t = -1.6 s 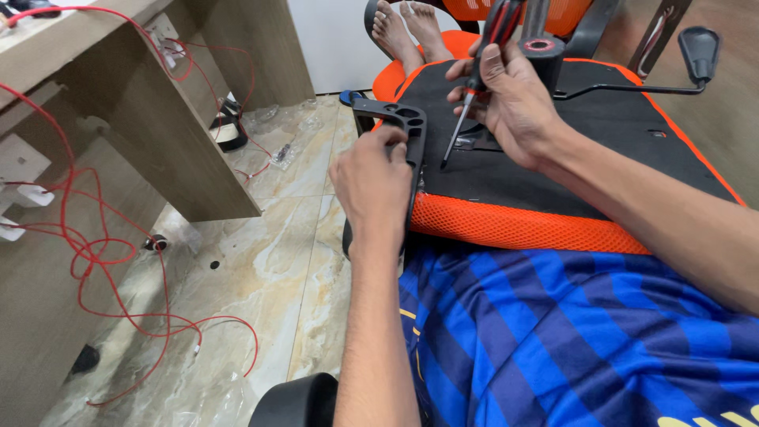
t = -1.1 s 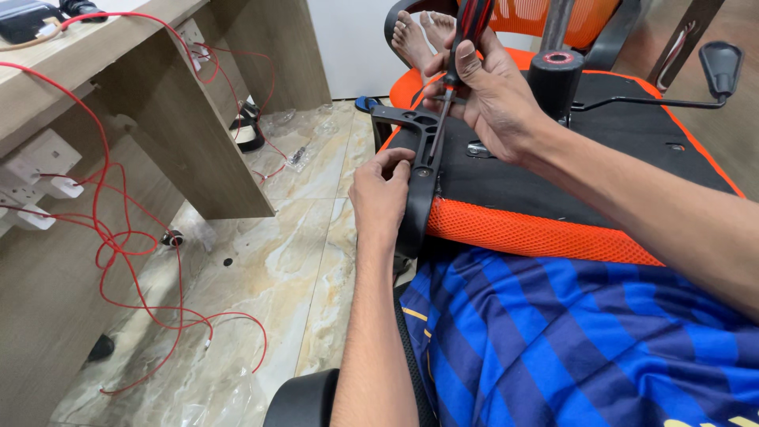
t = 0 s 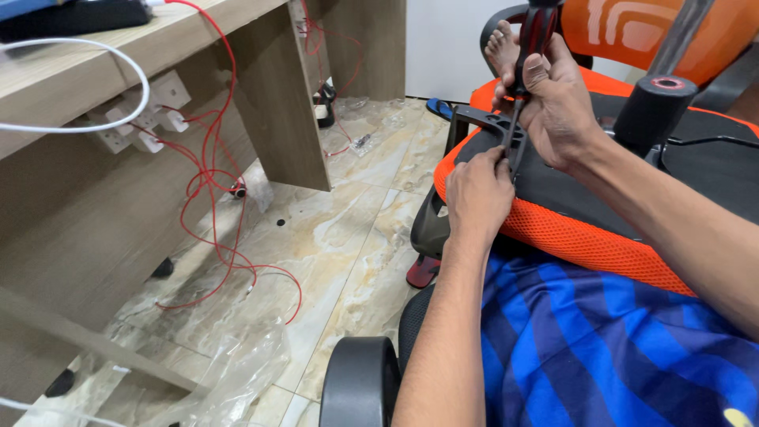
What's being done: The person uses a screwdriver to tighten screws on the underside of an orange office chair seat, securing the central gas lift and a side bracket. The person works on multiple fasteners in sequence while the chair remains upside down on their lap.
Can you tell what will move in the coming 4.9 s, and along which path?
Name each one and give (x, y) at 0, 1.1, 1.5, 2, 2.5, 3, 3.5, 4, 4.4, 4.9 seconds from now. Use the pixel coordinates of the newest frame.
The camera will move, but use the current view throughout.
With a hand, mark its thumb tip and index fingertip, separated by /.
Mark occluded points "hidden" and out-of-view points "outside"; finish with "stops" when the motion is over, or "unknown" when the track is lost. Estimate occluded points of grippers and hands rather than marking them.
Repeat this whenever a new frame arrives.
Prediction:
red and black screwdriver: (522, 88) (541, 86) (538, 99) (534, 103) (545, 97) (547, 98) (531, 91) (529, 95) (539, 95) (551, 101)
left hand: (504, 159)/(503, 147) (505, 154)/(513, 144) (511, 157)/(515, 155) (505, 163)/(511, 158) (527, 163)/(515, 157) (528, 181)/(514, 161) (519, 160)/(523, 170) (516, 162)/(523, 166) (513, 163)/(521, 166) (506, 168)/(513, 165)
right hand: (534, 50)/(516, 44) (518, 35)/(550, 68) (546, 4)/(563, 40) (528, 19)/(562, 58) (552, 23)/(565, 37) (560, 16)/(588, 51) (512, 34)/(521, 57) (517, 31)/(527, 55) (556, 25)/(537, 44) (574, 32)/(557, 63)

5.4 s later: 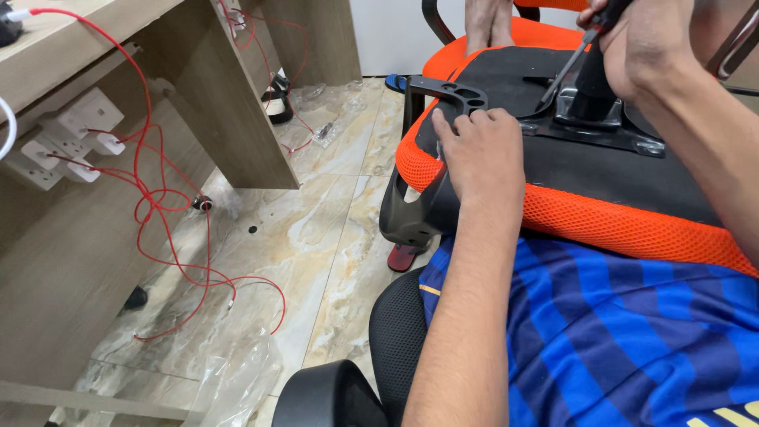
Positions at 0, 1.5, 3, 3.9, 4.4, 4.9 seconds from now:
red and black screwdriver: (592, 34) (705, 69) (697, 69) (689, 65) (693, 63) (706, 63)
left hand: (494, 136)/(486, 116) (641, 138)/(648, 129) (650, 133)/(665, 135) (663, 125)/(660, 124) (659, 137)/(664, 128) (663, 131)/(665, 119)
right hand: outside (723, 6)/(726, 23) (715, 5)/(736, 43) (701, 11)/(701, 31) outside/(707, 27) (732, 15)/(718, 35)

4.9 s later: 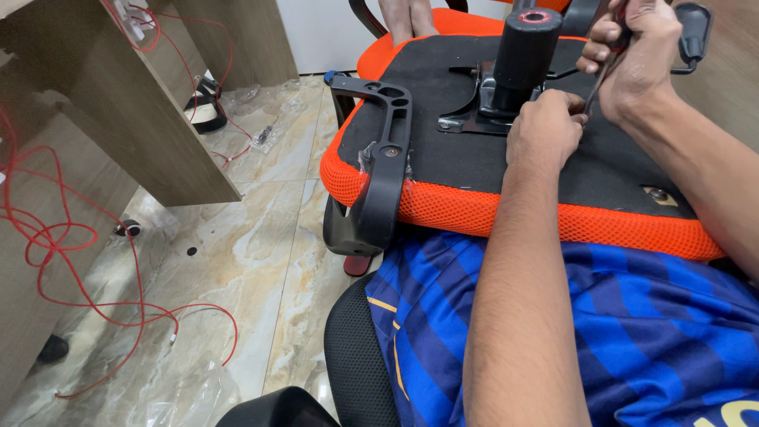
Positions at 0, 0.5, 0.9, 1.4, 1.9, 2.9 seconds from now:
red and black screwdriver: (614, 50) (611, 54) (606, 38) (610, 37) (625, 31) (614, 47)
right hand: (631, 2)/(621, 22) outside/(617, 21) outside/(608, 0) (620, 5)/(611, 1) outside/(629, 14) outside/(629, 13)

